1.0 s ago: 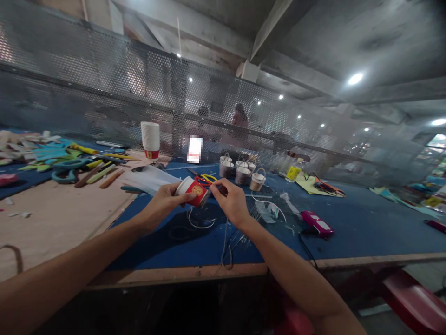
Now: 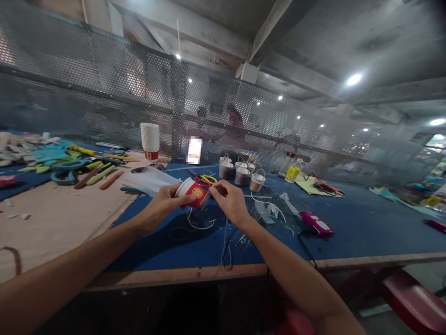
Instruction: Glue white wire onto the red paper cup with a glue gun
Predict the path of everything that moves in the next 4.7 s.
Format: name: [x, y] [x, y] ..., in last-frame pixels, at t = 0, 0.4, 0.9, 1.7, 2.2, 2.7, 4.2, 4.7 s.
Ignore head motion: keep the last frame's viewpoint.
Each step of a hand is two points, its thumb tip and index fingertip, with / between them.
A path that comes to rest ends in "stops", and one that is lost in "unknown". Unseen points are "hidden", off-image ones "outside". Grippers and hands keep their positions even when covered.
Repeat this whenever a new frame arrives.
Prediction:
red and white paper cup: [193, 194] [194, 194] [194, 195] [194, 190] [191, 191] [190, 190] [184, 182] [180, 180]
white wire: [225, 234] [226, 234] [225, 234] [225, 233] [223, 233] [224, 234] [216, 229] [213, 228]
blue glue gun: hidden hidden hidden hidden hidden hidden [225, 196] [227, 182]
left hand: [197, 197]/[191, 200] [197, 198]/[192, 200] [196, 198]/[192, 200] [195, 196]/[197, 192] [194, 191]/[195, 194] [196, 194]/[197, 194] [188, 188]/[190, 187] [185, 183]/[185, 182]
right hand: [211, 188]/[212, 191] [213, 187]/[213, 191] [211, 188]/[212, 193] [217, 181]/[210, 192] [207, 190]/[206, 190] [209, 191]/[210, 192] [228, 199]/[238, 204] [232, 188]/[233, 196]

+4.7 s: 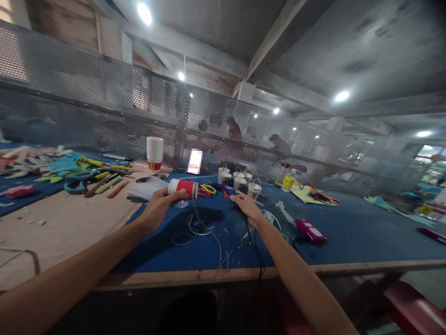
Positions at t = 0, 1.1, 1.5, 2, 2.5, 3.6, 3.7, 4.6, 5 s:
blue glue gun: [226, 191] [220, 203] [219, 204] [219, 205] [219, 205] [219, 204] stops
right hand: [230, 196]/[232, 204] [215, 210]/[216, 206] [215, 210]/[219, 209] [216, 211]/[220, 211] [215, 212]/[220, 211] [218, 211]/[221, 211] [218, 211]/[221, 211] [219, 208]/[224, 209] [220, 208]/[223, 208]

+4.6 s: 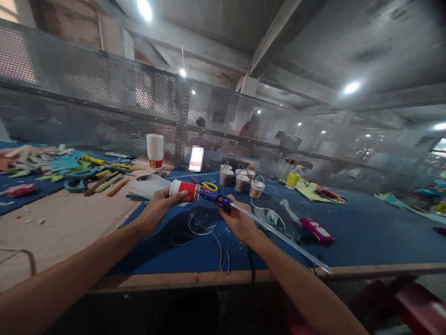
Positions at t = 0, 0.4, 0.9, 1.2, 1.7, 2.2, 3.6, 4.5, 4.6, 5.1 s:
blue glue gun: [221, 201] [221, 201] [222, 200] [222, 199] [226, 193] [230, 193] hidden hidden hidden hidden
left hand: [190, 192]/[190, 193] [190, 192]/[191, 194] [190, 193]/[191, 193] [190, 194]/[192, 194] [191, 194]/[191, 195] [186, 189]/[186, 191] [190, 193]/[191, 193] [195, 199]/[196, 201] stops
right hand: [220, 207]/[225, 208] [220, 206]/[224, 207] [220, 205]/[224, 206] [220, 205]/[224, 206] [222, 199]/[225, 197] [228, 198]/[235, 207] [203, 196]/[203, 199] [204, 192]/[205, 194] stops

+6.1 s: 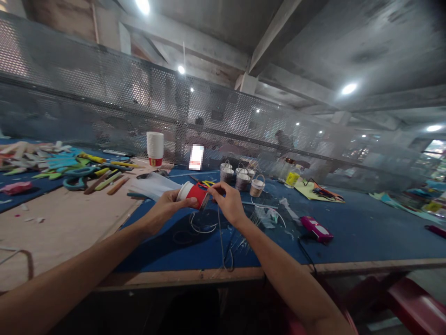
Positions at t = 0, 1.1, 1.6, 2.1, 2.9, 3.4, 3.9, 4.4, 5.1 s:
white wire: [221, 235] [221, 236] [221, 236] [220, 235] [218, 235] [217, 236] [218, 237] [218, 236] [210, 234]
left hand: [198, 200]/[199, 200] [199, 201]/[199, 201] [199, 202]/[199, 201] [198, 202]/[198, 201] [197, 199]/[198, 196] [194, 194]/[197, 194] [196, 195]/[197, 198] [196, 196]/[198, 198] [191, 191]/[193, 191]

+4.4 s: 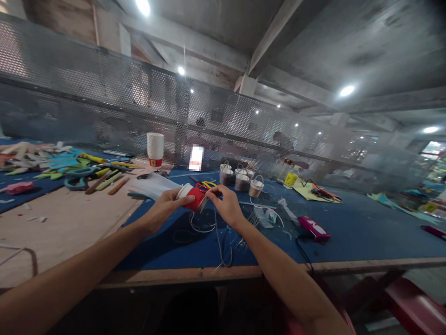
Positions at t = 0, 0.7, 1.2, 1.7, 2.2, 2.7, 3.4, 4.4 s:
red and white paper cup: [191, 196] [188, 189] stops
white wire: [217, 235] [210, 233] stops
blue glue gun: hidden hidden [227, 202] [232, 185] [224, 188] [219, 198] stops
right hand: [208, 193]/[208, 195] [209, 191]/[208, 194] [228, 208]/[237, 207] [231, 191]/[233, 194] [219, 196]/[221, 199] [214, 205]/[218, 203] stops

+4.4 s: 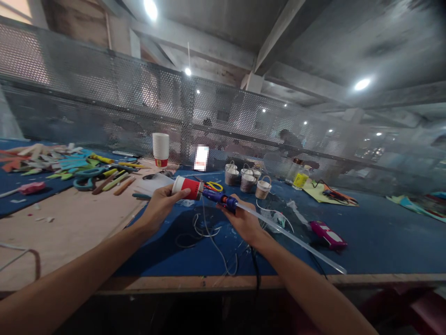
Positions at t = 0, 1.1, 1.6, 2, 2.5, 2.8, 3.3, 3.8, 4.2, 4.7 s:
blue glue gun: [225, 201] [225, 201] [225, 201] [226, 200] [227, 199] [228, 197] [227, 198] [233, 189] [236, 192] [233, 199]
right hand: [219, 207]/[226, 207] [220, 208]/[226, 208] [220, 208]/[226, 207] [222, 206]/[228, 206] [223, 205]/[229, 203] [223, 203]/[229, 202] [222, 204]/[228, 203] [227, 196]/[229, 203] [232, 195]/[231, 200] [231, 203]/[244, 211]

